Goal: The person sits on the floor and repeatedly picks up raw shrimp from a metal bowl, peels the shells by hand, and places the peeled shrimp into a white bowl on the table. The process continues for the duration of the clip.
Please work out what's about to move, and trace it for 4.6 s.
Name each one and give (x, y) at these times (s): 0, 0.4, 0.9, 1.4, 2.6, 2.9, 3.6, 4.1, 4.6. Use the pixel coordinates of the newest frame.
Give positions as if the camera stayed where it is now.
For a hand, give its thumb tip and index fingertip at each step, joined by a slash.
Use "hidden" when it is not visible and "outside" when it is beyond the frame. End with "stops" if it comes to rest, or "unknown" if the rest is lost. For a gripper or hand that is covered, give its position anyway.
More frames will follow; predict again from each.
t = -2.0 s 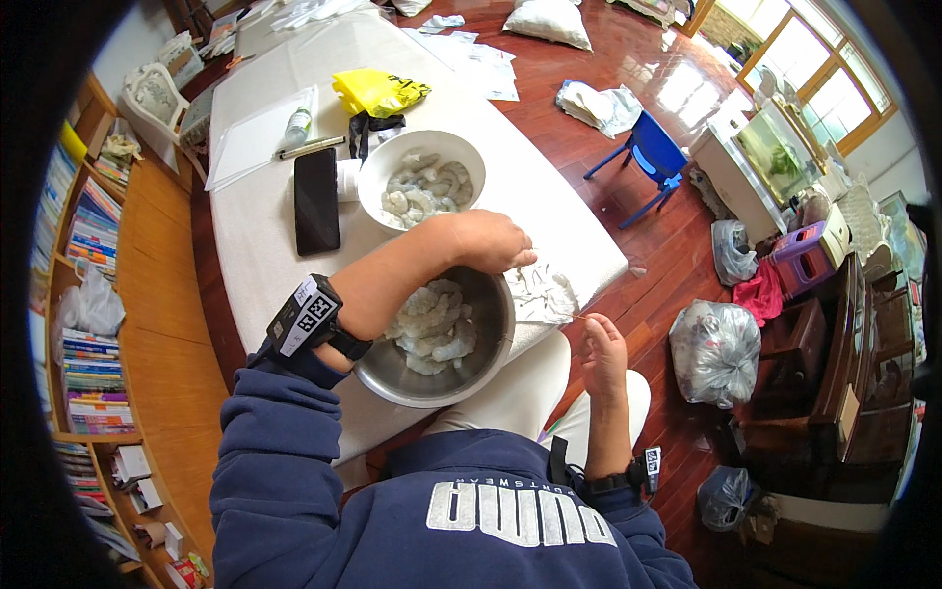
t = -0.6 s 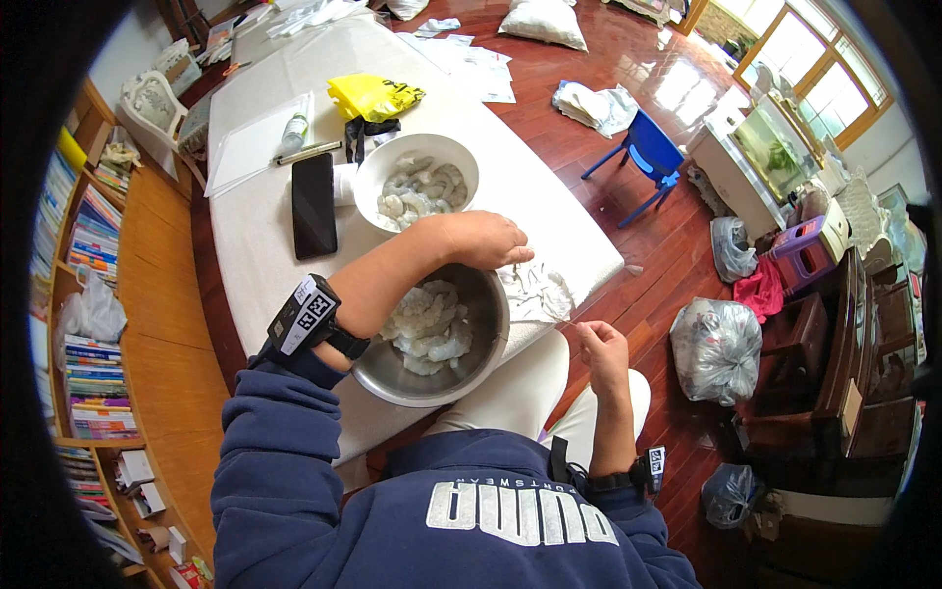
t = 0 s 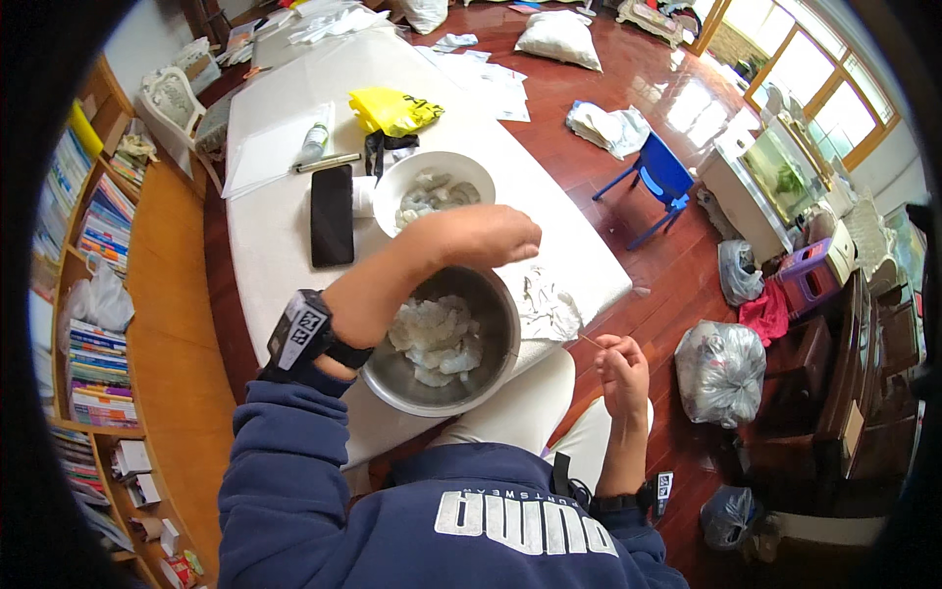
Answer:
wooden toothpick: (590, 340) (600, 333) (612, 351) (613, 350) (548, 331) (493, 325) (474, 329) (479, 326) (503, 316)
raw grey shrimp: hidden hidden hidden hidden (420, 253) (439, 305) (460, 317) (461, 298) (439, 297)
left hand: (529, 256)/(523, 251) (422, 180)/(428, 175) (427, 187)/(426, 186) (417, 213)/(423, 199) (444, 260)/(449, 252) (458, 317)/(449, 301) (467, 333)/(478, 317) (460, 314)/(487, 279) (435, 290)/(449, 259)
right hand: (610, 349)/(614, 352) (624, 347)/(627, 340) (637, 355)/(640, 349) (636, 350)/(639, 344) (579, 333)/(577, 316) (515, 342)/(522, 335) (492, 352)/(506, 348) (499, 351)/(512, 350) (524, 340)/(539, 337)

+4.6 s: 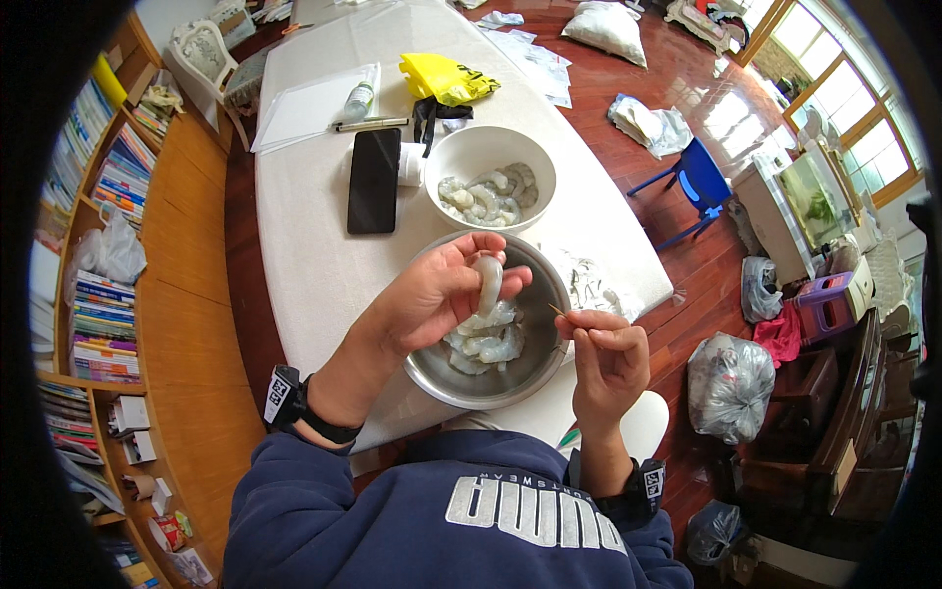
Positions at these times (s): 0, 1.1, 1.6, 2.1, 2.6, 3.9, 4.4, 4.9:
wooden toothpick: (556, 309) (538, 308) (536, 307) (534, 305) (531, 303) (547, 305) (558, 297) (583, 297)
raw grey shrimp: (489, 280) (509, 281) (511, 281) (509, 295) (505, 296) (512, 304) (513, 306) (516, 311)
left hand: (487, 273)/(503, 241) (515, 286)/(528, 277) (519, 291)/(535, 280) (530, 309)/(537, 294) (518, 303)/(529, 292) (531, 315)/(537, 295) (531, 315)/(538, 296) (531, 323)/(538, 296)
right hand: (574, 336)/(592, 336) (543, 334)/(566, 350) (536, 332)/(553, 345) (529, 328)/(536, 340) (530, 314)/(541, 335) (549, 318)/(562, 333) (556, 319)/(572, 334) (583, 314)/(598, 334)

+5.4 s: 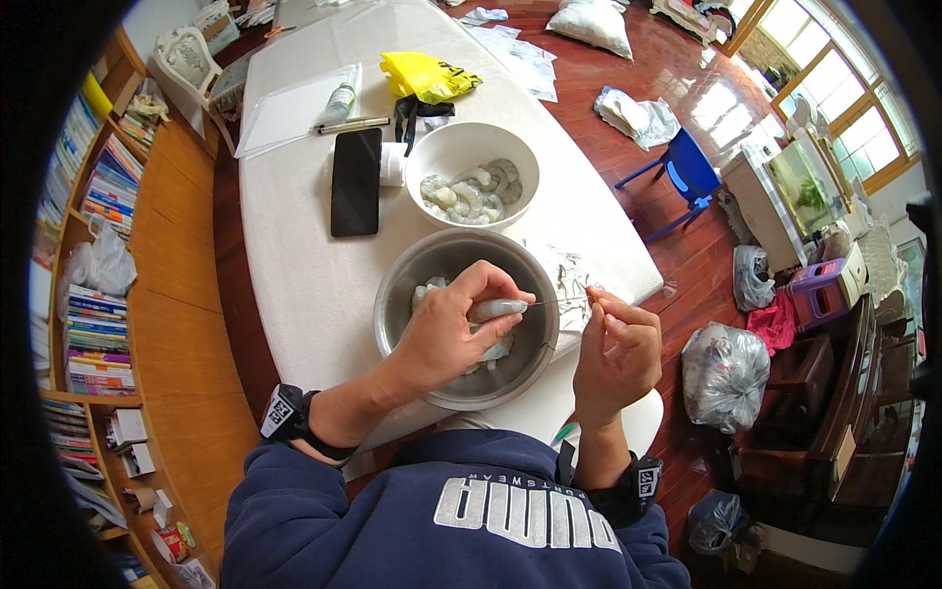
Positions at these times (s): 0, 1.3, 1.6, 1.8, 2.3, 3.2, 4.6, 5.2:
wooden toothpick: (587, 290) (599, 317) (597, 321) (596, 323) (599, 326) (605, 349) (646, 333) (674, 336)
left hand: (510, 317)/(512, 297) (496, 318)/(499, 300) (497, 319)/(500, 301) (496, 319)/(499, 301) (496, 315)/(501, 298) (493, 316)/(498, 301) (463, 279)/(464, 264) (470, 179)/(482, 167)
right hand: (591, 304)/(606, 325) (600, 326)/(606, 332) (598, 331)/(606, 337) (596, 334)/(605, 340) (601, 339)/(604, 340) (600, 344)/(605, 350) (644, 342)/(645, 333) (651, 360)/(657, 348)

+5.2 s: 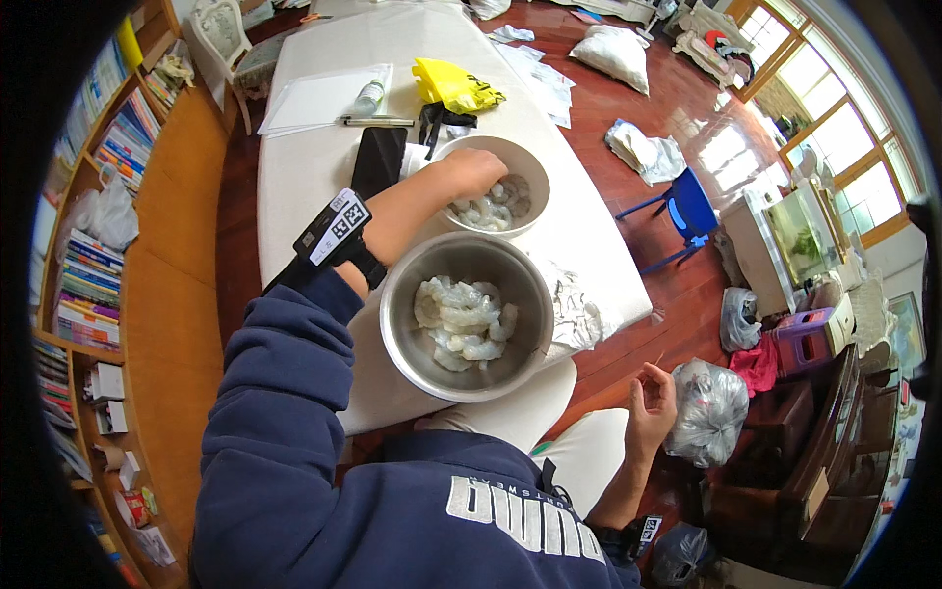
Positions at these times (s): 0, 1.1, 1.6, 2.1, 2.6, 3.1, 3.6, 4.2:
wooden toothpick: (658, 361) (533, 298) (514, 300) (508, 294) (507, 291) (514, 290) (528, 292) (515, 308)
raw grey shrimp: hidden (487, 261) (496, 274) (496, 276) (500, 282) (510, 291) stops
left hand: (481, 190)/(495, 181) (475, 260)/(484, 246) (493, 283)/(514, 267) (500, 286)/(516, 275) (503, 290)/(513, 283) (506, 296)/(502, 294) stops
right hand: (634, 381)/(641, 370) (555, 325)/(544, 307) (521, 331)/(516, 307) (517, 322)/(506, 303) (505, 325)/(502, 295) (510, 325)/(507, 294) (528, 323)/(523, 303) (521, 334)/(510, 322)

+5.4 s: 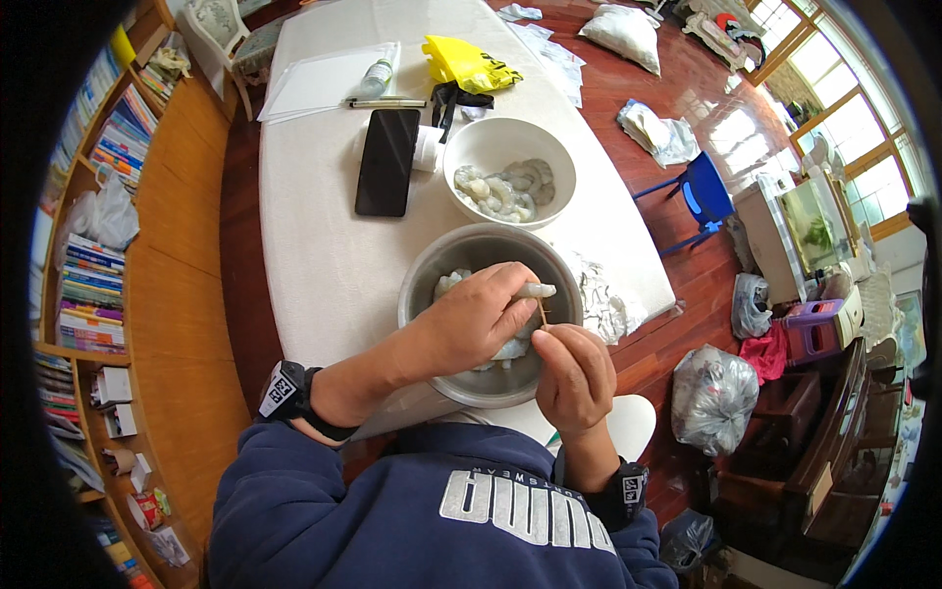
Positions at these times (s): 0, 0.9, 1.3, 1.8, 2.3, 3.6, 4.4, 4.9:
wooden toothpick: (542, 311) (532, 307) (535, 302) (540, 296) (561, 298) (604, 321) (589, 325) (536, 312)
raw grey shrimp: (534, 290) (536, 297) (537, 302) (542, 304) (535, 299) (533, 317) (533, 317) hidden
raw grey shrimp: hidden hidden hidden hidden hidden hidden (507, 210) (520, 283)
left hand: (531, 303)/(535, 288) (529, 312)/(524, 315) (527, 316)/(520, 313) (535, 326)/(525, 318) (535, 314)/(521, 307) (472, 189)/(481, 181) (499, 211)/(519, 195) (520, 285)/(536, 284)
right hand: (543, 346)/(539, 329) (527, 339)/(523, 311) (527, 338)/(526, 310) (535, 335)/(532, 310) (554, 333)/(552, 311) (608, 343)/(609, 331) (600, 348)/(598, 336) (543, 348)/(542, 326)

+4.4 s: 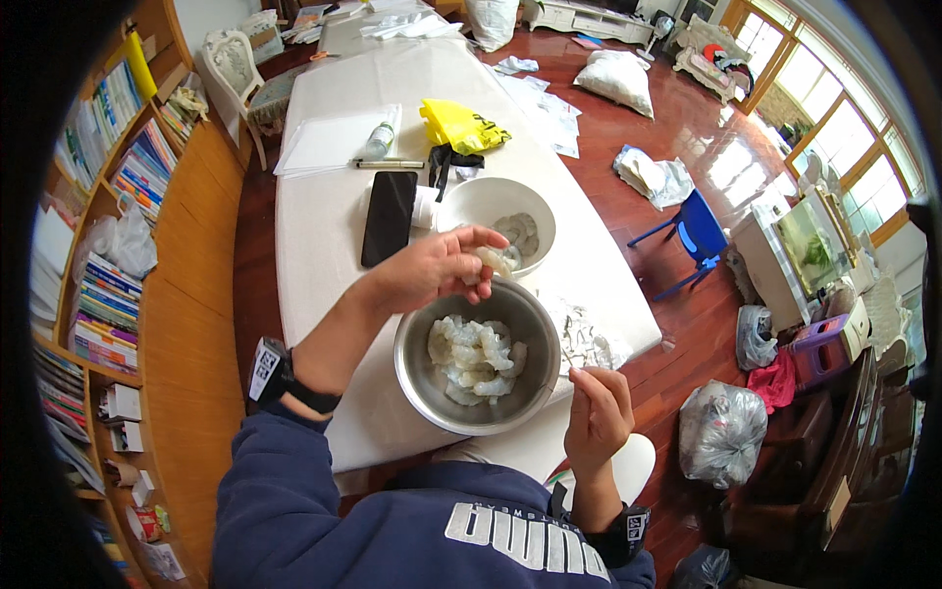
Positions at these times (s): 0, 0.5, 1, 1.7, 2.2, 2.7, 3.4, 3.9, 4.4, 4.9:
wooden toothpick: (568, 361) (516, 350) (518, 349) (515, 340) (539, 334) (543, 335) (547, 339) (548, 351) (552, 383) hidden
raw grey shrimp: (492, 261) (504, 326) (503, 326) (515, 337) (517, 345) (518, 347) (518, 333) (516, 326) (512, 325) (513, 333)
left hand: (484, 262)/(503, 247) (503, 326)/(519, 326) (502, 327)/(518, 327) (506, 341)/(513, 342) (509, 350)/(510, 345) (511, 353)/(511, 346) (502, 345)/(510, 324) (488, 338)/(513, 312) (482, 339)/(507, 309) (485, 342)/(512, 321)
right hand: (580, 382)/(576, 370) (525, 383)/(520, 361) (522, 381)/(516, 355) (517, 373)/(512, 344) (545, 359)/(539, 345) (543, 364)/(540, 348) (552, 367)/(548, 356) (556, 379)/(549, 368) (569, 386)/(564, 373) (603, 358)/(585, 340)

